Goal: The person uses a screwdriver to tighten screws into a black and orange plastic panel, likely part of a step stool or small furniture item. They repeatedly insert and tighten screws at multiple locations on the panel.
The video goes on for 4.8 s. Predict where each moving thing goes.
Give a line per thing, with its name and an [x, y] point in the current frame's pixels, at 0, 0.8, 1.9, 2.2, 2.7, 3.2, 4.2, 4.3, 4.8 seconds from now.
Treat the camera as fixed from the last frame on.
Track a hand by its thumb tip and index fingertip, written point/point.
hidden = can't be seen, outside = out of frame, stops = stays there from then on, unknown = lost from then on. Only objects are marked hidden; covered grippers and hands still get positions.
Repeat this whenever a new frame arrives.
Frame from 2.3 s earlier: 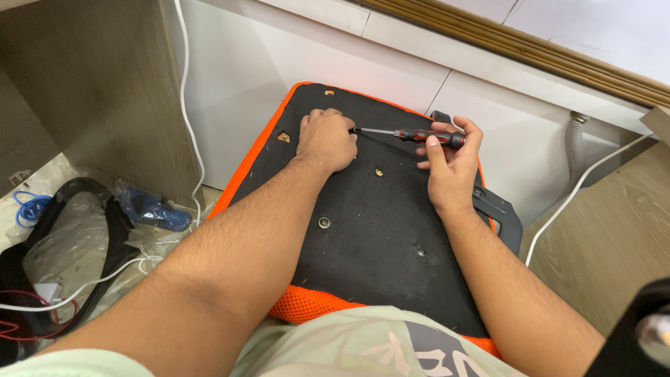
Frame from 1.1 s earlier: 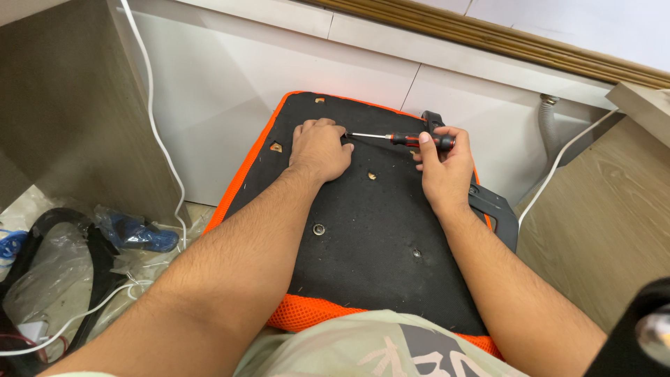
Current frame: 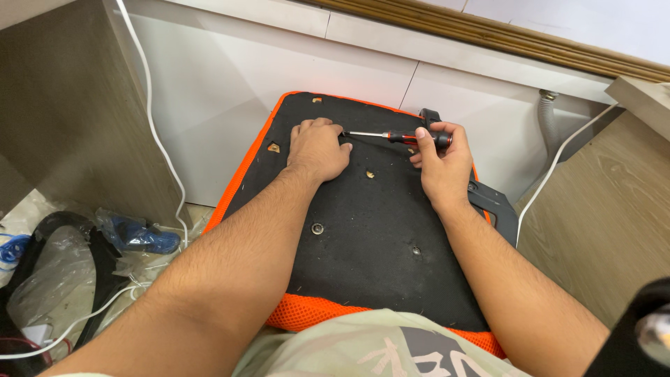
left hand: [347, 148]/[339, 133] [347, 149]/[336, 133] [347, 148]/[338, 133] [338, 145]/[337, 132] [339, 136]/[340, 136] stops

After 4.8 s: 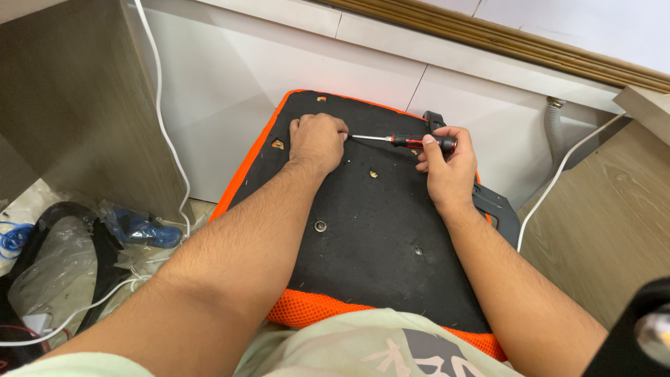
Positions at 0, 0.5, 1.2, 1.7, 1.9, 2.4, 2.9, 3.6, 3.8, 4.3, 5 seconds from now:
black and red screwdriver: [407, 141] [407, 144] [400, 156] [402, 154] [401, 155] [402, 156] [402, 157] [400, 155] stops
left hand: [344, 136]/[346, 137] [341, 134]/[347, 133] [345, 137]/[348, 135] [346, 139]/[348, 134] [346, 139]/[346, 136] [348, 140]/[348, 137] [347, 139]/[349, 137] [347, 134]/[351, 128] [349, 134]/[354, 129] [334, 140]/[346, 120] [339, 140]/[341, 135]
right hand: [428, 135]/[435, 134] [427, 133]/[432, 138] [410, 147]/[422, 143] [407, 157]/[420, 146] [407, 158]/[419, 150] [408, 157]/[420, 152] [409, 156]/[419, 152] [409, 154]/[419, 151] [410, 154]/[420, 152] [411, 151]/[419, 151] [405, 154]/[414, 151]

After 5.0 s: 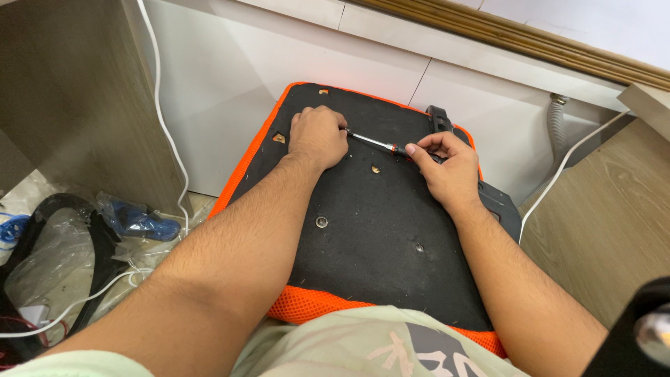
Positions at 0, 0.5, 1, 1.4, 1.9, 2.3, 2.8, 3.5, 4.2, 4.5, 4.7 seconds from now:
black and red screwdriver: [400, 149] [399, 145] [403, 140] [409, 137] [410, 137] [408, 139] [408, 138] [407, 139] [446, 128] [464, 133] [469, 135]
right hand: [409, 149]/[419, 146] [402, 154]/[416, 146] [416, 142]/[426, 142] [424, 137]/[437, 129] [426, 138]/[437, 129] [435, 131]/[437, 138] [427, 132]/[434, 138] [427, 132]/[435, 135] [467, 125]/[484, 126] [487, 124]/[510, 117] [488, 122]/[519, 108]

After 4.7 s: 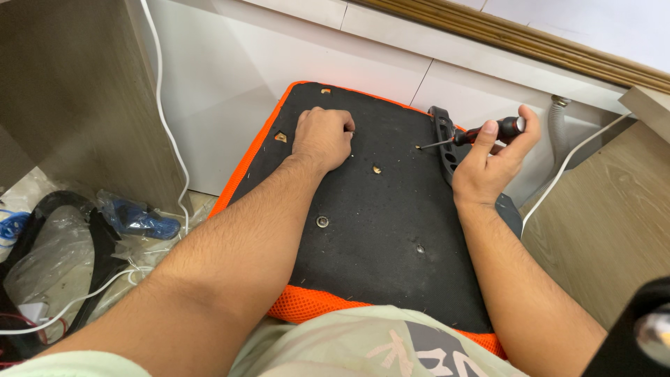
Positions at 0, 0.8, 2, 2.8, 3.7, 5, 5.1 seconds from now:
black and red screwdriver: [472, 136] [447, 112] [458, 110] [450, 123] [446, 125] [386, 124] [390, 122]
left hand: [348, 135]/[351, 132] [348, 138]/[349, 129] [350, 140]/[347, 130] [351, 141]/[348, 131] [420, 138]/[418, 100] [405, 124]/[391, 107] [405, 124]/[395, 105]
right hand: [492, 123]/[522, 109] [457, 96]/[471, 74] [478, 85]/[493, 67] [454, 112]/[453, 107] [456, 126]/[442, 117] [385, 132]/[397, 108] [384, 137]/[407, 110]

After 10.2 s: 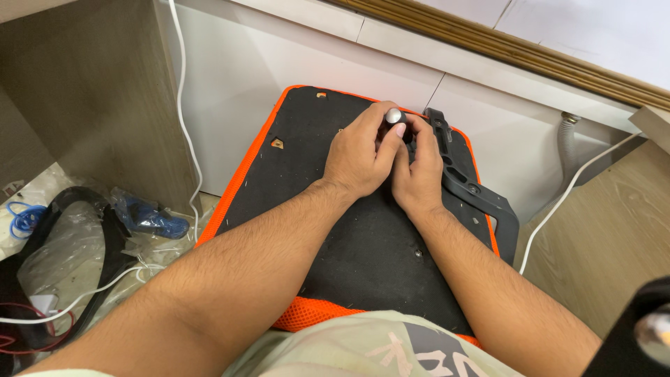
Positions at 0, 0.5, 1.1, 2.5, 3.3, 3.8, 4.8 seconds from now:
black and red screwdriver: [395, 120] [392, 124] [390, 125] [392, 124] [391, 131] [390, 134] [392, 142]
left hand: [401, 128]/[396, 114] [402, 130]/[391, 122] [401, 130]/[388, 121] [404, 129]/[387, 122] [409, 134]/[384, 129] [410, 141]/[380, 137] [403, 153]/[400, 134]
right hand: [397, 141]/[405, 118] [395, 142]/[410, 125] [391, 143]/[407, 119] [395, 140]/[404, 118] [391, 144]/[401, 122] [392, 144]/[408, 127] [392, 148]/[411, 135]

